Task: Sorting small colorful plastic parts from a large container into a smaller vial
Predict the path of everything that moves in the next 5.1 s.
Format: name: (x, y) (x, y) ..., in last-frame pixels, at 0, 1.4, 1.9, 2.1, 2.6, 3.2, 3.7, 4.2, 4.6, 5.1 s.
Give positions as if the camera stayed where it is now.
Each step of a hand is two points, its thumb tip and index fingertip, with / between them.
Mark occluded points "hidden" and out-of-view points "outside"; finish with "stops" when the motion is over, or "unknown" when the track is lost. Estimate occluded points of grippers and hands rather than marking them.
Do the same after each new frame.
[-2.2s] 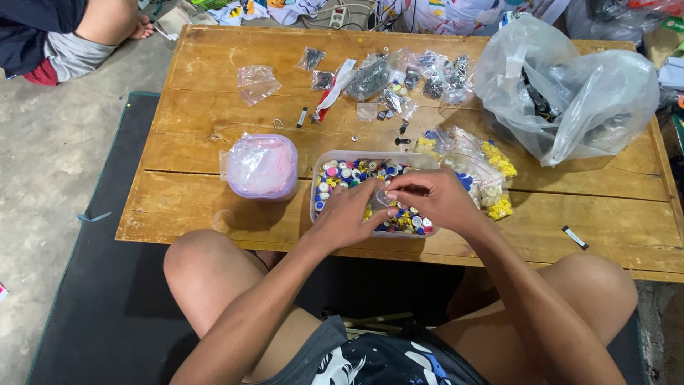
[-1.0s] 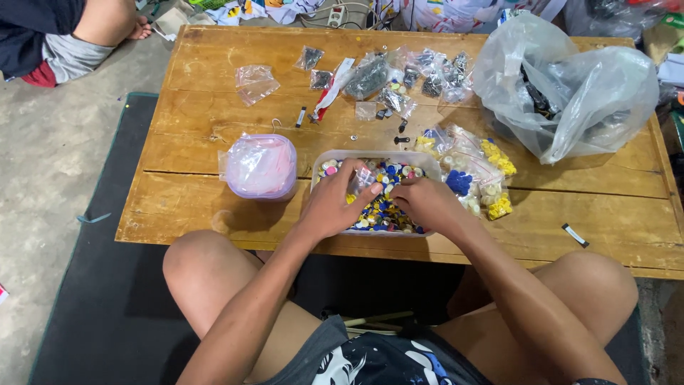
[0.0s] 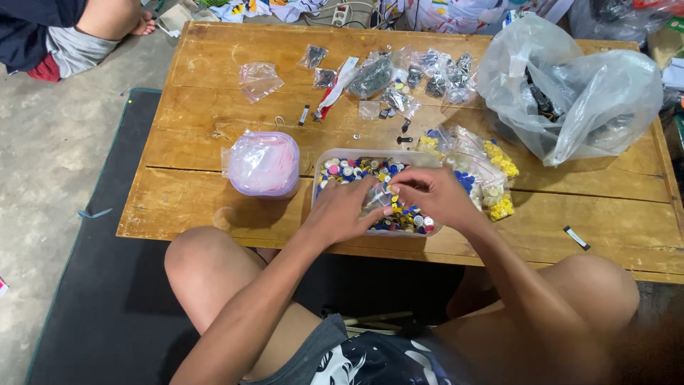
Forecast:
small clear zip bag of yellow parts: (377, 198) (366, 183) (364, 184) (361, 187) (362, 200) (378, 204) (380, 204) (384, 202) (387, 201) (381, 203)
small yellow plastic snap: hidden hidden hidden hidden (400, 209) (401, 195) (396, 199) hidden hidden hidden
left hand: (388, 211)/(380, 187) (381, 188)/(373, 176) (379, 189)/(371, 176) (376, 190)/(367, 179) (376, 206)/(368, 193) (392, 213)/(382, 194) (391, 215)/(383, 195) (393, 215)/(386, 194) (398, 215)/(389, 196) (395, 209)/(391, 196)
right hand: (395, 188)/(388, 183) (401, 208)/(400, 203) (396, 209)/(406, 210) (398, 211)/(404, 203) (406, 215)/(398, 212) (404, 207)/(394, 197) (403, 199)/(395, 198) (401, 192)/(394, 186) (397, 197)/(393, 180) (405, 204)/(386, 199)

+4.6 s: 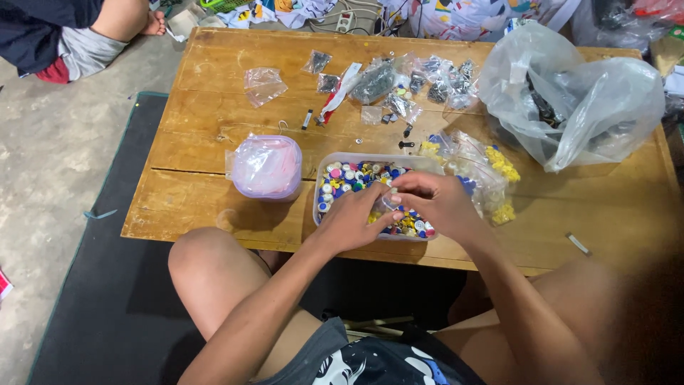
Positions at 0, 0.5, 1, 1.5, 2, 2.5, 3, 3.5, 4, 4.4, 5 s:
small clear zip bag of yellow parts: (386, 203) (380, 205) (380, 208) (385, 206) (387, 203) (391, 206) (382, 207) (375, 204) (371, 194) stops
left hand: (397, 217)/(389, 199) (394, 212)/(391, 199) (397, 227)/(393, 198) (390, 227)/(381, 213) (387, 221)/(388, 204) (391, 225)/(394, 211) (396, 223)/(394, 192) (393, 218)/(394, 187) (389, 203)/(386, 180) (389, 207)/(384, 179) (388, 211)/(386, 184)
right hand: (396, 199)/(392, 183) (404, 206)/(385, 201) (395, 212)/(385, 209) (408, 202)/(398, 196) (410, 195)/(406, 188) (410, 199)/(403, 194) (395, 204)/(379, 195) (408, 211)/(376, 189) (422, 193)/(398, 179) (401, 213)/(398, 204) (402, 193)/(405, 187)

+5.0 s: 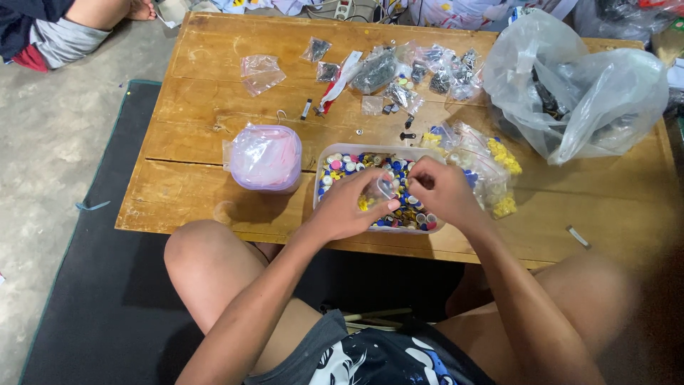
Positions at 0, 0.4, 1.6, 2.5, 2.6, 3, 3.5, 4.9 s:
right hand: (407, 187)/(410, 181) (403, 189)/(397, 178) (417, 203)/(409, 197) (407, 186)/(402, 176) (409, 183)/(403, 177) (424, 205)/(410, 191) (406, 210)/(400, 199) (408, 203)/(407, 193)

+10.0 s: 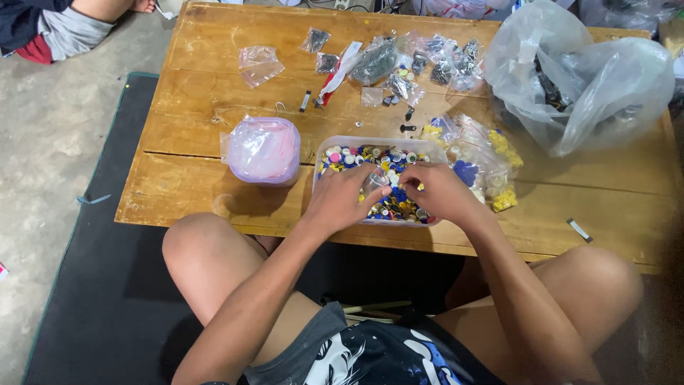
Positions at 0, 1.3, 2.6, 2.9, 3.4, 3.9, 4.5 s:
left hand: (384, 190)/(378, 173) (390, 185)/(383, 165) (389, 192)/(385, 175) (391, 193)/(386, 177) (390, 193)/(385, 175) (389, 193)/(384, 175) (396, 198)/(389, 181)
right hand: (404, 188)/(402, 185) (425, 168)/(416, 163) (414, 182)/(411, 173) (406, 176)/(400, 165) (409, 170)/(403, 166) (401, 176)/(405, 182) (399, 182)/(400, 184)

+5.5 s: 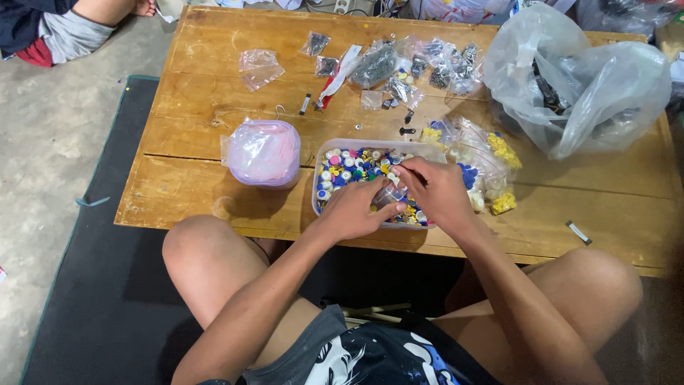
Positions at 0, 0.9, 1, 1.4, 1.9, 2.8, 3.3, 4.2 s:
small clear zip bag of yellow parts: (389, 197) (367, 174) (366, 173) (363, 175) (366, 172) (368, 176) stops
left hand: (401, 205)/(389, 193) (381, 174)/(379, 165) (381, 175)/(379, 165) (380, 174)/(376, 164) (381, 175)/(377, 165) stops
right hand: (400, 170)/(397, 172) (423, 180)/(408, 163) (420, 179)/(405, 162) (404, 196)/(396, 191) (409, 179)/(398, 179) (402, 189)/(395, 191) (403, 189)/(397, 179) (409, 180)/(401, 179)

